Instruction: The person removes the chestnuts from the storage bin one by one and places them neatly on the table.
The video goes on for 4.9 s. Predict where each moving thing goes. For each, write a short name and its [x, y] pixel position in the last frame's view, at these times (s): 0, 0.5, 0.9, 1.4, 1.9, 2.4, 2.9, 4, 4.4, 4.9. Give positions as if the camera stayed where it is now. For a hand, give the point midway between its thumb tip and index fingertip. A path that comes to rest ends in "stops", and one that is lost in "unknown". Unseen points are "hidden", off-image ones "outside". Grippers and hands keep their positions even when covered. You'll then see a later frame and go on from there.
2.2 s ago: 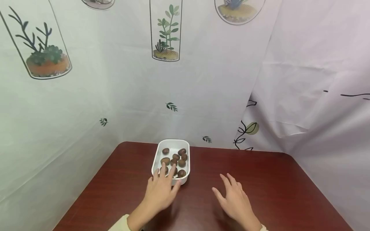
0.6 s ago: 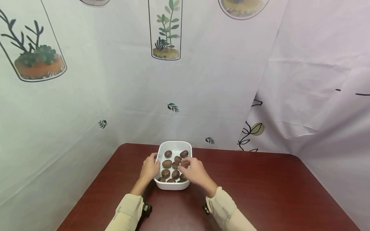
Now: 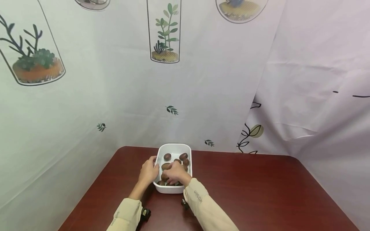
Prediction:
brown chestnut: [165, 176] [164, 176] [162, 176] [162, 176] [178, 161] [200, 157] [201, 165] stops
right hand: [161, 176] [160, 178] [158, 181] [158, 180] [176, 165] [199, 159] [201, 168] [185, 166] [168, 176] [165, 187]

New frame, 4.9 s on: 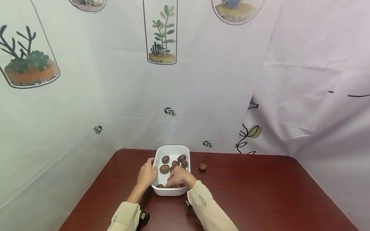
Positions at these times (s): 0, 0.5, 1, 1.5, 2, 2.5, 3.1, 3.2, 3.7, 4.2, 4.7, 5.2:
brown chestnut: [169, 186] [168, 185] [169, 182] [188, 167] [208, 163] [210, 167] stops
right hand: [163, 189] [165, 188] [166, 185] [184, 168] [206, 163] [211, 167] [210, 167] [210, 166] [189, 161] [160, 177] [155, 187] [154, 190]

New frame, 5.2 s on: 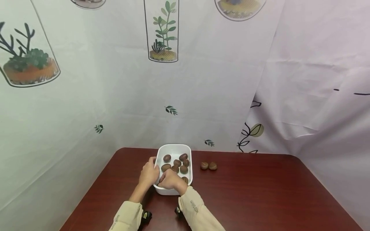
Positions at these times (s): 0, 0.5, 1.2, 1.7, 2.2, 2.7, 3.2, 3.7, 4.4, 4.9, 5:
brown chestnut: [161, 182] [166, 177] [205, 161] [223, 165] stops
right hand: [156, 189] [161, 179] [202, 160] [220, 164] [219, 167] [220, 167] [207, 160] [179, 169] [169, 178] [167, 182] [167, 184]

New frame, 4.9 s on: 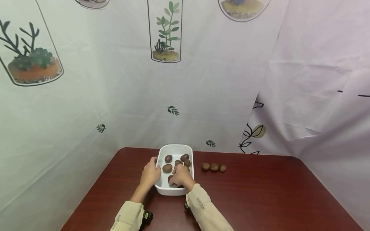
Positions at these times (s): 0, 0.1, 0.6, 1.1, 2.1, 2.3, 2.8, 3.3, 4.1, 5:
brown chestnut: [171, 180] [171, 180] [172, 174] [190, 164] [231, 167] stops
right hand: [168, 183] [168, 184] [168, 178] [186, 167] [228, 169] [229, 170] [230, 171] [229, 168] [182, 167] [177, 185]

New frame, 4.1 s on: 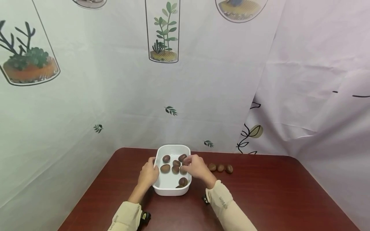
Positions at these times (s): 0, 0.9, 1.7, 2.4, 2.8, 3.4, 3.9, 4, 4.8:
brown chestnut: [183, 182] [183, 183] [182, 184] [181, 185] hidden hidden hidden hidden [181, 170]
right hand: [180, 168] [175, 185] [176, 188] [173, 188] [173, 189] [168, 192] [163, 191] [163, 191] [175, 171]

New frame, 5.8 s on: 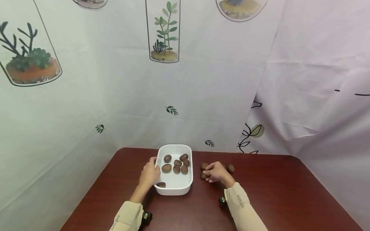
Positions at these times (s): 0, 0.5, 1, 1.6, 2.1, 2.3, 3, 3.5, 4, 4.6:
brown chestnut: [161, 185] [161, 185] [161, 185] [161, 185] [161, 181] [162, 180] [190, 165] [207, 171] [211, 176] [211, 176]
right hand: [202, 174] [200, 170] [169, 173] [158, 184] [157, 188] [157, 187] [190, 168] [208, 173] [212, 178] [214, 177]

